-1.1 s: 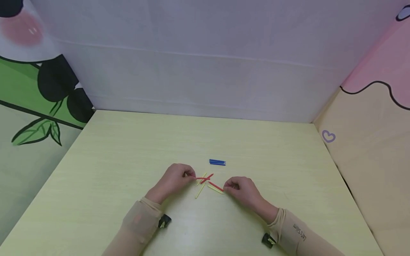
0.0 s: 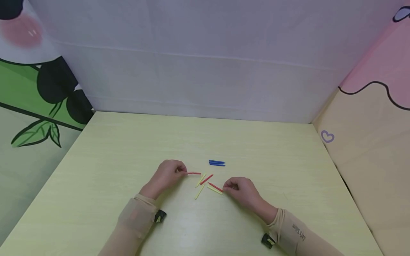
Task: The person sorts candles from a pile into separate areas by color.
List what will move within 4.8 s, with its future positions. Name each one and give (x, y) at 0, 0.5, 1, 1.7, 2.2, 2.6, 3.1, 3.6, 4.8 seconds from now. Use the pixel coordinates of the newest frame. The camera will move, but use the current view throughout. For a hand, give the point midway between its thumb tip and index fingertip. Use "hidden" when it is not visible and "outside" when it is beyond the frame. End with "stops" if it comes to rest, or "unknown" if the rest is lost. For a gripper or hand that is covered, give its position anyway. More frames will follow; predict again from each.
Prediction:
left hand: (182, 173) (179, 171) (178, 171) (178, 171) (181, 173) (187, 178) (192, 184) (190, 185) (192, 190)

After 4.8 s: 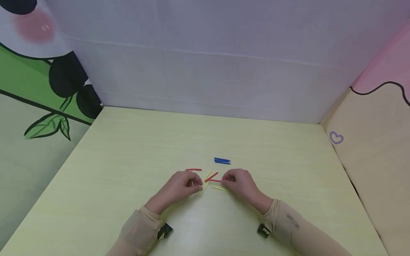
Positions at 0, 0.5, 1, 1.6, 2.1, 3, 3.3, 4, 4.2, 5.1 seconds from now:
red candle: (215, 181) (211, 177) (207, 176) (203, 173) (199, 172) (193, 171) stops
left hand: (197, 187) (199, 191) (201, 194) (203, 197) (204, 198) (203, 199) (203, 199) (203, 198) (203, 197) (201, 188)
right hand: (216, 182) (212, 178) (208, 177) (204, 174) (200, 173) (194, 172) (194, 172) (194, 171) (196, 172) (203, 176)

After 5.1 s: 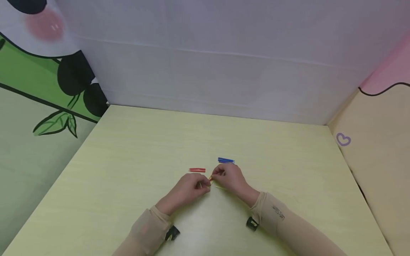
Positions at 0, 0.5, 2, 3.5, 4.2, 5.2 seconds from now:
left hand: (204, 187) (203, 184) (204, 179) stops
right hand: (207, 176) (211, 178) (219, 184) (222, 187) stops

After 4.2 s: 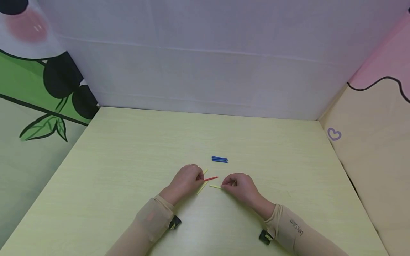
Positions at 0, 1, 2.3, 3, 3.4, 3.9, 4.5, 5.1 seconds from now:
red candle: (211, 178) (208, 177) (194, 174) (190, 172) stops
left hand: (197, 180) (195, 179) (182, 176) (178, 174) (177, 174) (177, 173) (178, 173) (181, 176)

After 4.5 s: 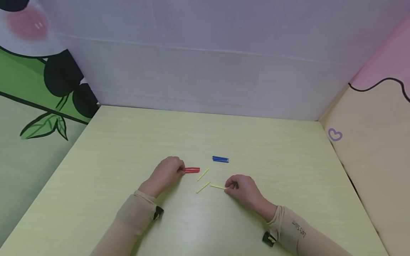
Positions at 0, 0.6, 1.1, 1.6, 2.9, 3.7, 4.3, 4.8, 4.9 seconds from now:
yellow candle: (218, 186) (218, 187) (217, 187) (218, 188) (231, 183) (238, 176) (241, 173) (244, 166) (244, 166)
left hand: (179, 172) (182, 176) (189, 181) (191, 182) (199, 186) (201, 186) (200, 188) (204, 183) (204, 183)
right hand: (220, 188) (220, 189) (219, 188) (220, 188) (234, 183) (241, 176) (244, 173) (247, 167) (247, 167)

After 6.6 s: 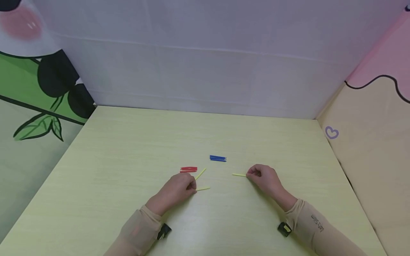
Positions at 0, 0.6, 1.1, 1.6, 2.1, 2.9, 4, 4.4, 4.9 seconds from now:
yellow candle: (202, 189) (205, 188) (211, 187) (217, 185) (223, 183) (232, 182) (239, 178) (241, 176) (243, 177)
left hand: (190, 191) (193, 189) (198, 188) (203, 186) (209, 184) (219, 182) (226, 177) (227, 176) (229, 175)
right hand: (242, 175) (243, 177) (242, 183) (239, 189) (238, 191) (235, 195) (232, 199) stops

